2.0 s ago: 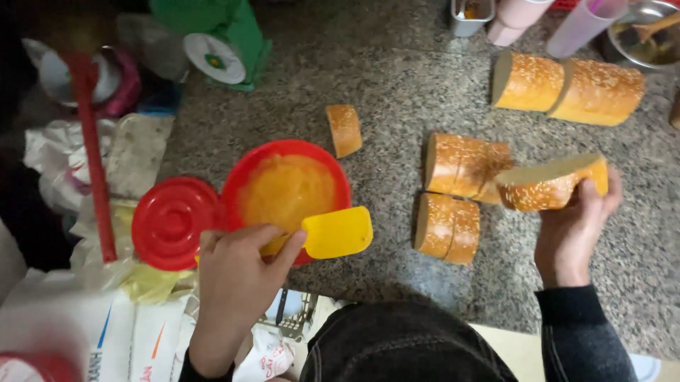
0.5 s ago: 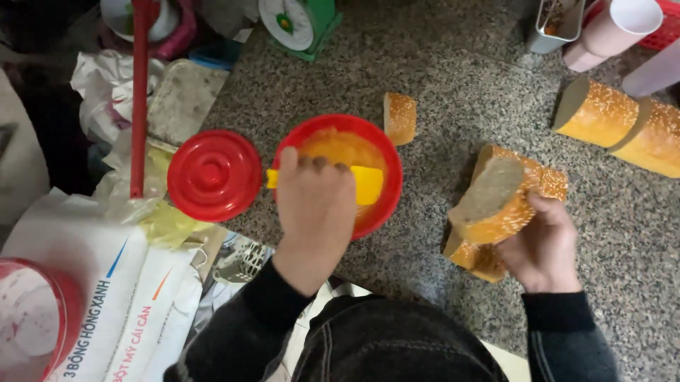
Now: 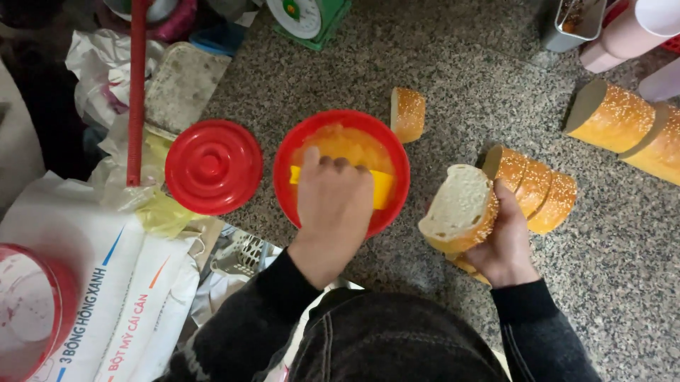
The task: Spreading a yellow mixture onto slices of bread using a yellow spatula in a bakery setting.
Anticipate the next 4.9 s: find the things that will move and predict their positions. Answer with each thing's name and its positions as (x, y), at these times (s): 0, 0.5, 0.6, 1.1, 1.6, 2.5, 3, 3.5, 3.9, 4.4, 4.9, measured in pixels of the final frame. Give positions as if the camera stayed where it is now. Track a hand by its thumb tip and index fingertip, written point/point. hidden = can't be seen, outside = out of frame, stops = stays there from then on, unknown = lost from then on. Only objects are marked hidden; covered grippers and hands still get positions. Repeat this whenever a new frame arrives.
yellow spatula: (375, 188) (355, 181) (359, 177) (423, 181) (385, 193) (404, 193) (390, 192) (349, 184) (345, 175) (369, 183) (403, 189)
sesame bread slice: (460, 209) (457, 205) (455, 202) (441, 214) (454, 220) (455, 227) (465, 223) (466, 220) (465, 213) (462, 209) (453, 193)
left hand: (356, 185)/(353, 194) (344, 181)/(333, 184) (344, 177)/(334, 179) (401, 188)/(403, 179) (383, 192)/(359, 198) (401, 192)/(371, 195) (389, 193)/(364, 191) (338, 184)/(328, 190) (353, 181)/(354, 191) (357, 184)/(352, 192) (386, 178)/(375, 184)
right hand: (503, 175)/(461, 177) (502, 166)/(457, 169) (502, 164)/(457, 166) (483, 172)/(446, 173) (501, 165)/(455, 168) (499, 167)/(457, 173) (509, 166)/(461, 167) (513, 185)/(471, 185) (509, 188)/(460, 183) (513, 193)/(464, 186) (504, 169)/(459, 161)

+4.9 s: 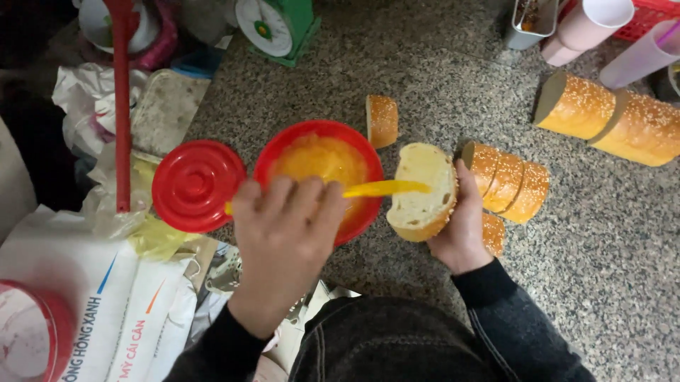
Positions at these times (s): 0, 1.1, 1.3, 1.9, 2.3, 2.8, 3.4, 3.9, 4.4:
yellow spatula: (359, 191) (401, 197) (375, 242) (348, 205) (373, 218) (363, 217) (374, 185) (361, 158) (352, 147)
sesame bread slice: (423, 192) (413, 248) (432, 230) (484, 227) (531, 266) (513, 262) (516, 251) stops
sesame bread slice: (560, 103) (560, 103) (560, 103) (560, 103) (560, 103) (560, 103) (560, 103) (553, 91) (522, 84)
left hand: (342, 182)/(332, 188) (403, 187)/(365, 184) (373, 234)/(344, 240) (340, 200)/(315, 207) (368, 216)/(346, 218) (359, 218)/(342, 208) (363, 198)/(350, 165) (345, 168)/(338, 140) (337, 156)/(328, 124)
right hand: (464, 164)/(424, 160) (420, 230)/(406, 195) (444, 182)/(411, 197) (522, 189)/(478, 191) (563, 244)/(543, 245) (532, 236)/(522, 231) (576, 152)/(571, 154) (545, 101)/(570, 104) (493, 90)/(557, 68)

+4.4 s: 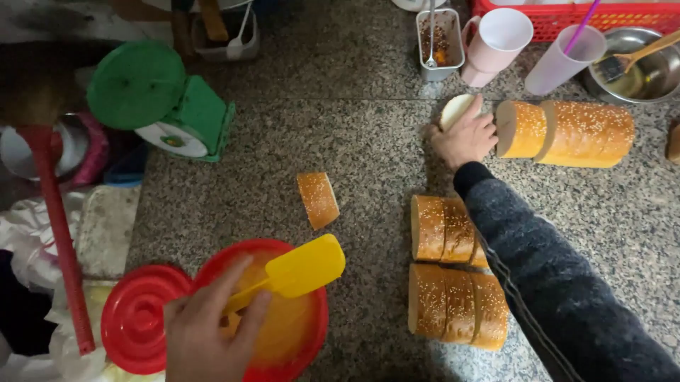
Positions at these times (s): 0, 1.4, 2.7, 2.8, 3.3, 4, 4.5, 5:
yellow spatula: (279, 277) (284, 320) (277, 375) (266, 371) (279, 372) (265, 351) (285, 328) (278, 331)
sesame bread slice: (456, 114) (364, 296) (366, 339) (370, 326) (378, 329) (384, 326) (378, 306) (380, 308)
left hand: (264, 297)/(247, 261) (259, 331)/(265, 344) outside/(251, 374) outside/(243, 374) outside/(256, 370) (253, 370)/(247, 352) (257, 346)/(262, 350) (263, 336)/(265, 341)
right hand: (428, 129)/(483, 96) (383, 261)/(353, 261) (383, 287)/(354, 284) (387, 278)/(361, 264) (399, 280)/(366, 270) (394, 282)/(363, 265) (402, 277)/(374, 272) (401, 276)/(364, 272)

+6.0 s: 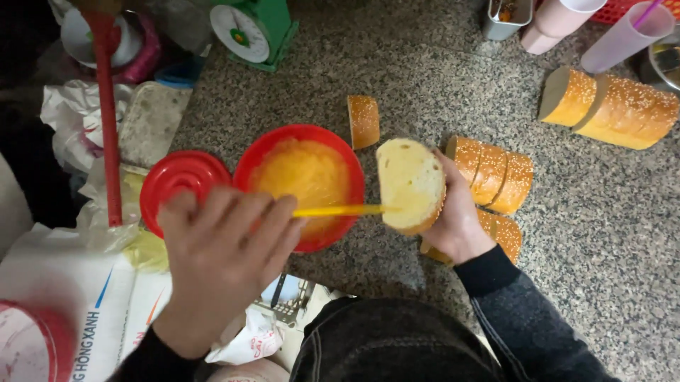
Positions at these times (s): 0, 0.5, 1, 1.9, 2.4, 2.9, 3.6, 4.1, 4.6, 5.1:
yellow spatula: (335, 211) (398, 234) (372, 197) (305, 201) (283, 206) (280, 204) (324, 195) (298, 164) (327, 195) (320, 184)
sesame bread slice: (411, 186) (418, 225) (416, 232) (409, 174) (383, 185) (392, 170) (405, 201) (403, 190) (416, 189) (408, 215)
left hand: (299, 212)/(286, 208) (393, 233)/(373, 203) (360, 184)/(348, 179) (294, 199)/(274, 206) (271, 209)/(261, 211) (276, 203)/(258, 209) (298, 197)/(302, 211) (286, 177)/(270, 169) (307, 202)/(304, 193) (307, 176)/(299, 172)
right hand: (443, 153)/(403, 155) (409, 208)/(399, 182) (410, 179)/(378, 188) (434, 155)/(433, 140) (374, 214)/(405, 175) (369, 191)/(404, 143) (435, 167)/(405, 172) (437, 147)/(399, 158) (451, 152)/(407, 159) (434, 167)/(401, 170)

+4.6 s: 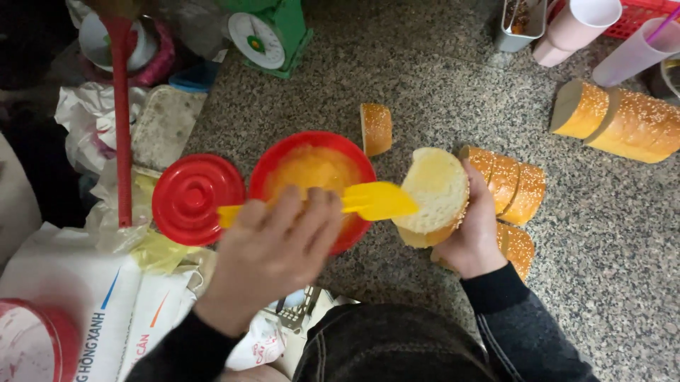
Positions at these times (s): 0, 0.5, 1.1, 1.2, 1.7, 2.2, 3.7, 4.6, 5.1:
yellow spatula: (351, 201) (343, 190) (344, 198) (332, 184) (336, 194) (343, 195) (405, 222) (387, 235) (346, 208)
sesame bread slice: (432, 197) (407, 249) (392, 264) (390, 259) (345, 240) (359, 222) (432, 246) (521, 238) outside
left hand: (330, 207)/(329, 198) (331, 181)/(322, 177) (333, 194)/(320, 200) (318, 177)/(310, 194) (317, 200)/(315, 205) (319, 202)/(325, 209) (403, 209)/(365, 204) (381, 231)/(358, 231) (335, 209)/(320, 218)
right hand: (469, 162)/(424, 167) (451, 176)/(418, 178) (448, 180)/(422, 192) (448, 179)/(408, 178) (457, 177)/(421, 180) (453, 174)/(415, 179) (429, 183)/(403, 196) (487, 171)/(452, 179) (640, 184)/(611, 180)

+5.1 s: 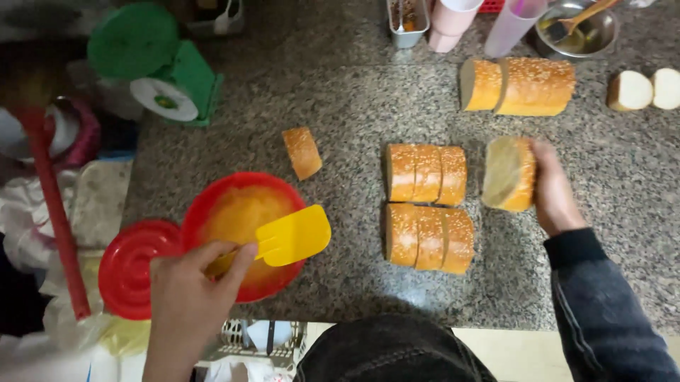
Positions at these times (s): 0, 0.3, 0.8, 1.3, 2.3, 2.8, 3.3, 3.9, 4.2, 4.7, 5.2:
yellow spatula: (268, 244) (272, 227) (281, 232) (282, 222) (269, 208) (67, 257) (191, 219) (231, 187) (247, 182) (243, 184) (170, 232)
sesame bread slice: (509, 173) (485, 180) (480, 173) (462, 172) stops
sesame bread slice: (480, 85) (480, 85) (480, 85) (478, 79) hidden hidden (359, 145) (338, 120) stops
sesame bread slice: (511, 87) (511, 87) (511, 87) (511, 87) (511, 87) (511, 87) (511, 87) (511, 87) (491, 82) (468, 75) (428, 79)
left hand: (254, 248)/(246, 261) (260, 233)/(250, 240) (271, 236)/(260, 242) (268, 224)/(259, 229) (260, 213)/(261, 220) (63, 287)/(74, 282) (183, 247)/(169, 220) (217, 212)/(194, 182) (238, 205)/(214, 179) (232, 207)/(209, 181) (164, 256)/(154, 243)
right hand: (536, 142)/(514, 143) (496, 154)/(484, 158) (484, 146)/(478, 150) (474, 86)/(503, 69) unknown

